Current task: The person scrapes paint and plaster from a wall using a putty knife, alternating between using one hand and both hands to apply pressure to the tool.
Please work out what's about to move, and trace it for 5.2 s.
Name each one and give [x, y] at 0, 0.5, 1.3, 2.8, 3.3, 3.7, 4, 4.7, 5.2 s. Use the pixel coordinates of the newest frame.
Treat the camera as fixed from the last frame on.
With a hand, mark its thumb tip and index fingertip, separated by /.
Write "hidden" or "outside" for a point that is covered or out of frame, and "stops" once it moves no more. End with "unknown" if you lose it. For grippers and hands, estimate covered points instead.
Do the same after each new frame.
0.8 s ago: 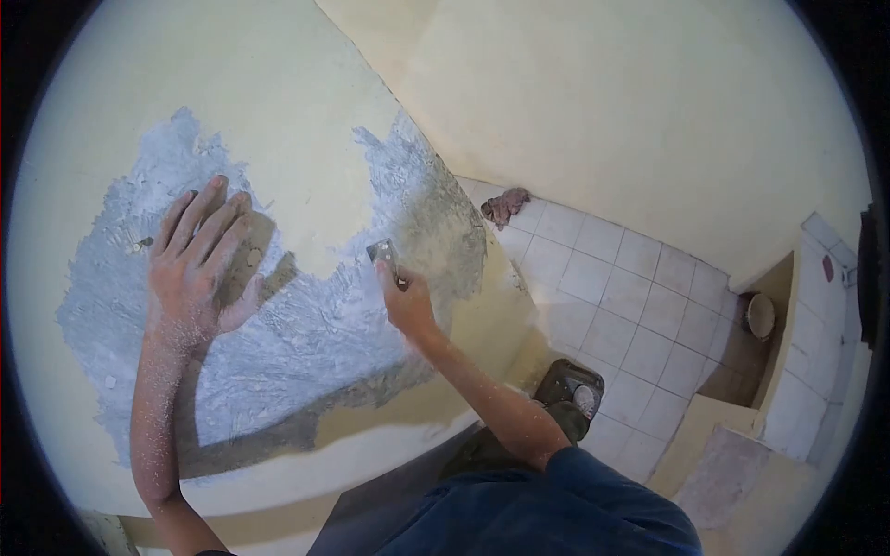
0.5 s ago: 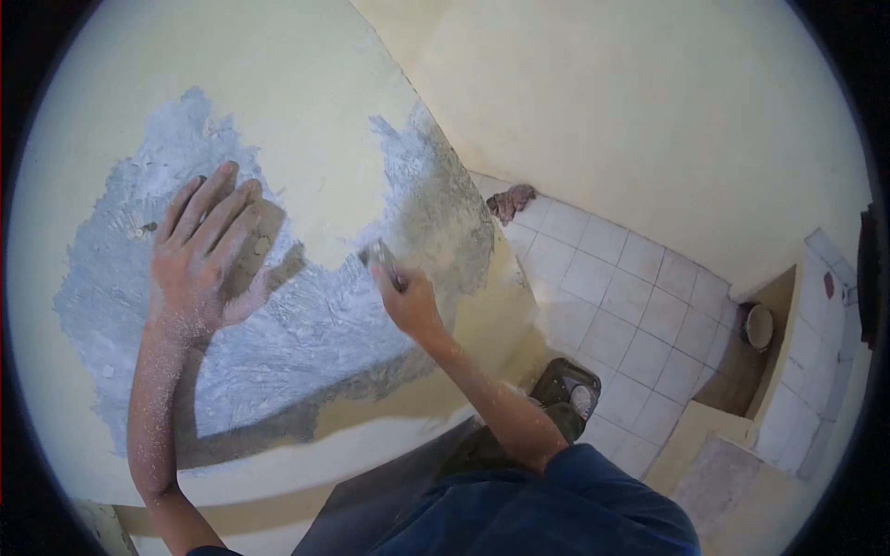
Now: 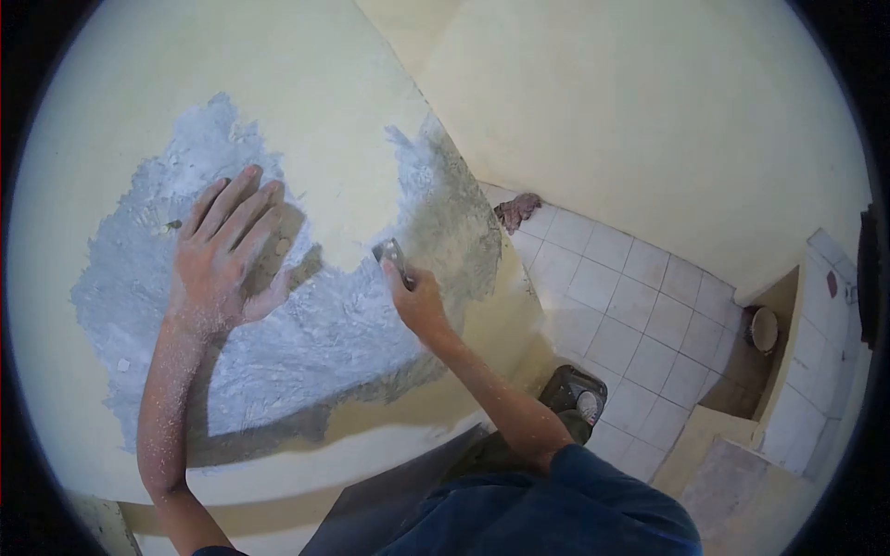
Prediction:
putty knife with orange and black handle: [402, 271] [392, 274] [389, 259] [415, 295] [409, 290] [408, 293] [407, 296] [410, 300] [403, 297]
left hand: [269, 265]/[276, 211] [268, 261]/[273, 205] [273, 242]/[275, 191] [382, 277]/[400, 276] [372, 272]/[394, 275] [371, 267]/[394, 273] [369, 269]/[393, 276] [371, 276]/[396, 283] [364, 275]/[391, 283]
right hand: [389, 277]/[394, 298] [382, 264]/[383, 289] [383, 241]/[380, 274] [437, 305]/[437, 307] [431, 308]/[425, 309] [428, 310]/[425, 315] [422, 312]/[419, 314] [424, 316]/[425, 316] [427, 319]/[430, 323]

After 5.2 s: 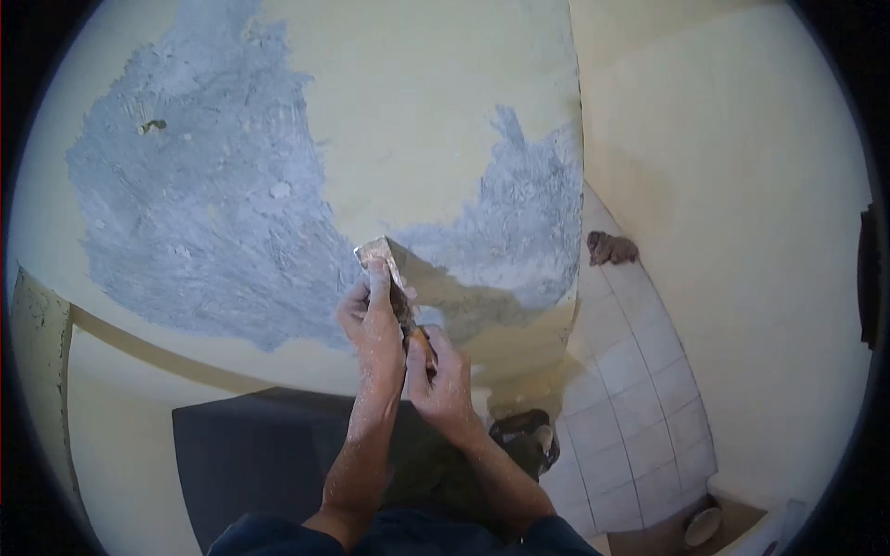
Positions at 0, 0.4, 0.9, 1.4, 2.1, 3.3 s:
putty knife with orange and black handle: [403, 310] [397, 328] [378, 310] [373, 326] stops
left hand: [376, 262]/[401, 287] [369, 271]/[393, 295] [349, 255]/[377, 276] [352, 264]/[373, 290] [357, 268]/[378, 294] [350, 263]/[374, 288]
right hand: [412, 349]/[414, 352] [405, 352]/[404, 350] [385, 339]/[390, 342] [381, 354]/[381, 355] [381, 354]/[384, 357] [376, 346]/[378, 348]

